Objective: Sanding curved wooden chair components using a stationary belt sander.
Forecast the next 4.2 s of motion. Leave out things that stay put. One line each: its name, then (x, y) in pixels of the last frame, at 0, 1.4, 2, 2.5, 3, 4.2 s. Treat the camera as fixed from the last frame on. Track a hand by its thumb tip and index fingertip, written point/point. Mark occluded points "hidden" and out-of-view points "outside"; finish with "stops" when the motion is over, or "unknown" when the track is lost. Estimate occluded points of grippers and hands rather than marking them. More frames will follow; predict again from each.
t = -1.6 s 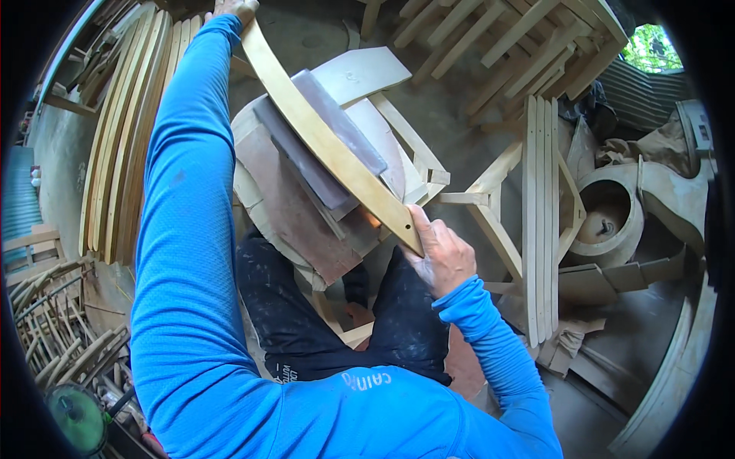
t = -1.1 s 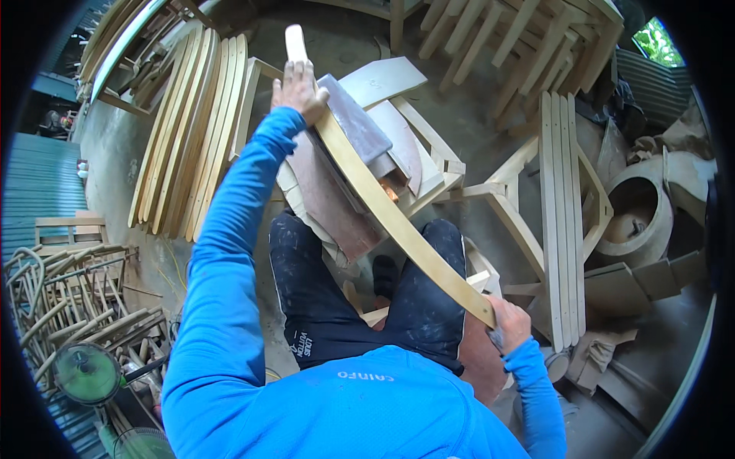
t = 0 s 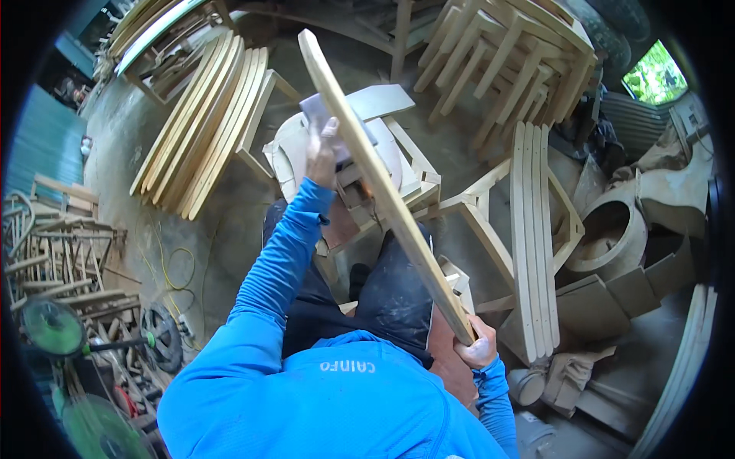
curved wooden chair slat: (379, 184) (406, 257) (385, 247) (416, 221) (419, 226) (408, 227)
left hand: (322, 119)/(324, 111) (385, 156)/(374, 126) (347, 160)/(316, 145) (367, 136)/(326, 115) (372, 137)/(341, 115) (365, 137)/(334, 111)
right hand: (458, 330)/(462, 316) (464, 350)/(478, 334) (452, 347)/(466, 329) (468, 342)/(479, 324) (456, 346)/(451, 344) (439, 341)/(438, 338)

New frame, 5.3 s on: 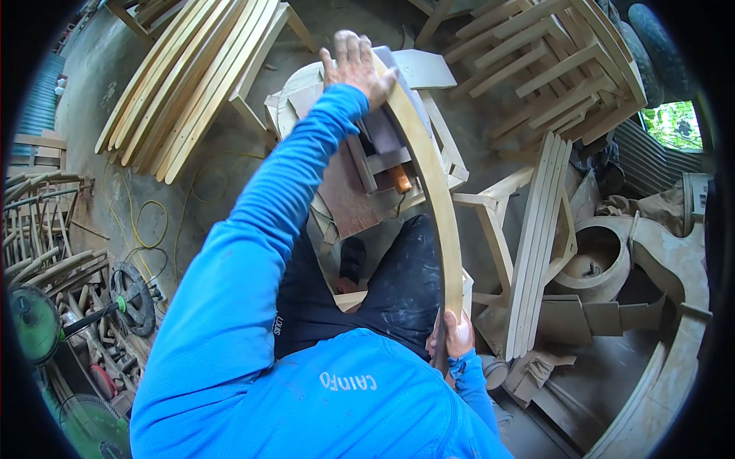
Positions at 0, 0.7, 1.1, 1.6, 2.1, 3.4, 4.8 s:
curved wooden chair slat: (434, 184) (423, 147) (447, 218) (414, 251) (403, 217) (400, 181) (390, 121)
left hand: (392, 69)/(360, 35) (359, 24)/(328, 1) (421, 116)/(388, 74) (388, 109)/(365, 76) (369, 70)/(347, 38) (381, 90)/(362, 53) (388, 84)/(367, 49)
right hand: (450, 310)/(441, 313) (444, 255)/(437, 262) (462, 349)/(470, 335) (461, 338)/(468, 323) (448, 320)/(465, 291) (440, 298)/(448, 267) (412, 216)/(424, 174)

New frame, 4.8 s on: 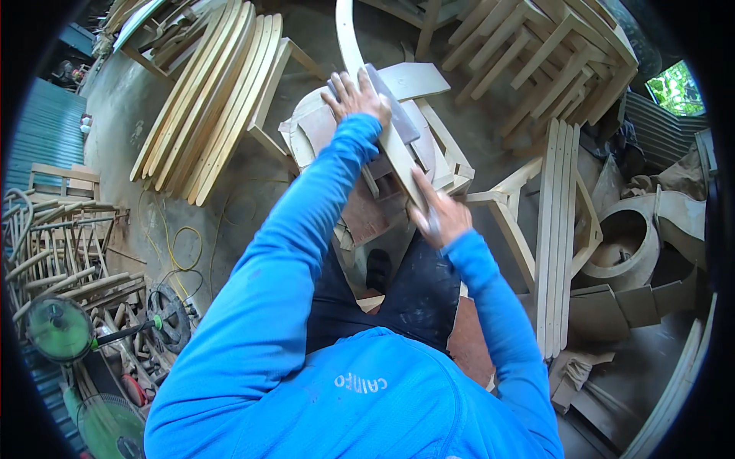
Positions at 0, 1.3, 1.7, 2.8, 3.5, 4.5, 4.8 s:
curved wooden chair slat: (385, 129) (377, 122) (366, 87) (356, 40) (399, 134) (350, 53) (357, 24)
left hand: (381, 96)/(357, 68) (389, 118)/(363, 87) (376, 82)/(354, 57) (315, 23)/(304, 13) (426, 158)/(396, 119) (350, 32)/(328, 16) (338, 14)/(325, 6)
right hand: (415, 214)/(421, 172) (442, 253)/(452, 219) (423, 220)/(433, 186) (359, 94)/(372, 73) (470, 289)/(480, 258) (385, 126)/(395, 98) (369, 84)/(384, 64)

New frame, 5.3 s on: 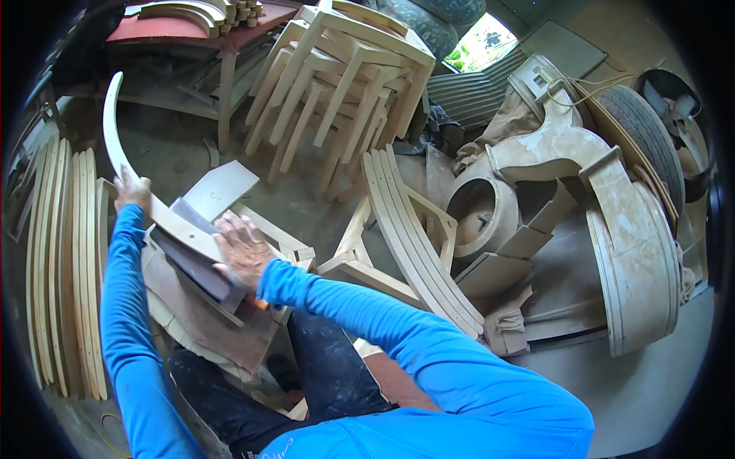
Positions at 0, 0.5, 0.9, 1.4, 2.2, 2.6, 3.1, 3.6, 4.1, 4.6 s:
curved wooden chair slat: (136, 189) (222, 255) (287, 337) (261, 309) (203, 229) (217, 269) (279, 321) (207, 236) (224, 264) (316, 306)
left hand: (141, 181)/(123, 165) (243, 254)/(204, 233) (205, 259)/(170, 235) (187, 228)/(159, 204) (137, 153)/(126, 140) (169, 211)/(145, 186) (271, 301)/(229, 274) (151, 171)/(137, 147) (180, 209)/(156, 184) (261, 314)/(216, 299)
right hand: (217, 269)/(217, 235) (320, 334)/(314, 305) (431, 375)/(425, 362) (422, 356)/(419, 345) (305, 283)/(295, 264) (352, 319)/(342, 308) (428, 361)/(425, 351) (315, 294)/(303, 276) (358, 326)/(350, 308) (429, 399)/(427, 394)

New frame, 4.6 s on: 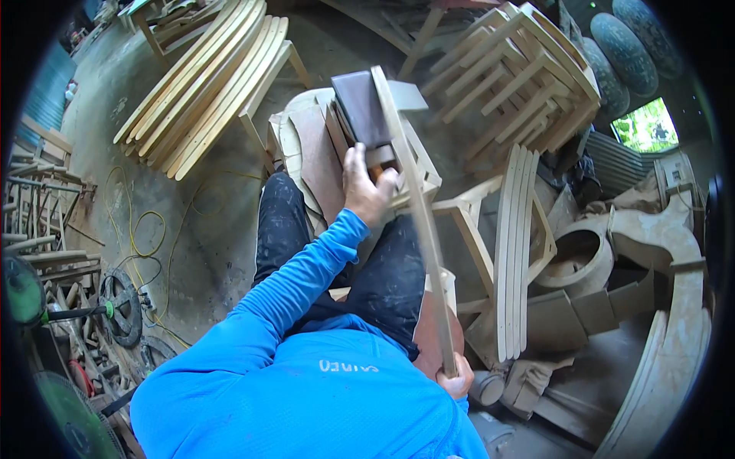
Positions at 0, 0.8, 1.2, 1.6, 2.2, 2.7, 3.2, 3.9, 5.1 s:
curved wooden chair slat: (423, 218) (446, 214) (445, 212) (439, 212) (401, 208) (394, 192) (372, 197) (383, 200) (395, 203)
left hand: (390, 175)/(360, 147) (440, 195)/(431, 180) (443, 203)/(433, 189) (409, 182)/(412, 175) (373, 106)/(362, 81) (354, 81)/(349, 59) (338, 67)/(336, 49) (327, 98)/(318, 71) (363, 116)/(357, 93)
right hand: (445, 365)/(448, 359) (446, 344)/(441, 338) (453, 322)/(442, 307) (447, 294)/(453, 269) (429, 278)/(442, 243) (420, 246)/(420, 211) (405, 228)/(404, 197) (414, 272)/(414, 237) (424, 279)/(428, 248)

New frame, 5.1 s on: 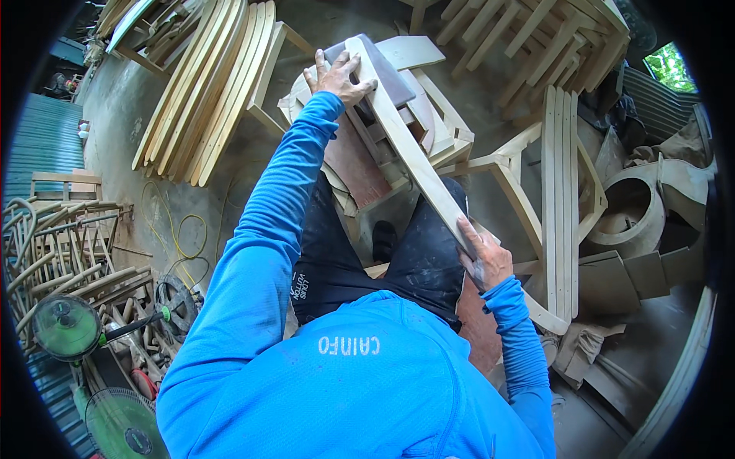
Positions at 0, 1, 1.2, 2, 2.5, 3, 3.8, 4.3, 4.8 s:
curved wooden chair slat: (420, 170) (397, 124) (400, 127) (387, 95) (408, 135) (411, 134) (414, 149) (408, 133) (376, 57)
left hand: (368, 81)/(356, 57) (348, 29)/(332, 10) (352, 33)/(335, 14) (343, 21)/(330, 4) (362, 46)/(343, 24) (372, 49)/(352, 27) (377, 69)/(353, 44) (368, 44)/(349, 24) (342, 3)/outside
right hand: (462, 250)/(461, 218) (430, 184)/(421, 142) (433, 188)/(425, 147) (415, 157)/(409, 119) (435, 199)/(434, 163) (447, 208)/(441, 168) (479, 262)/(482, 226) (479, 263)/(490, 228) (420, 134)/(432, 97)

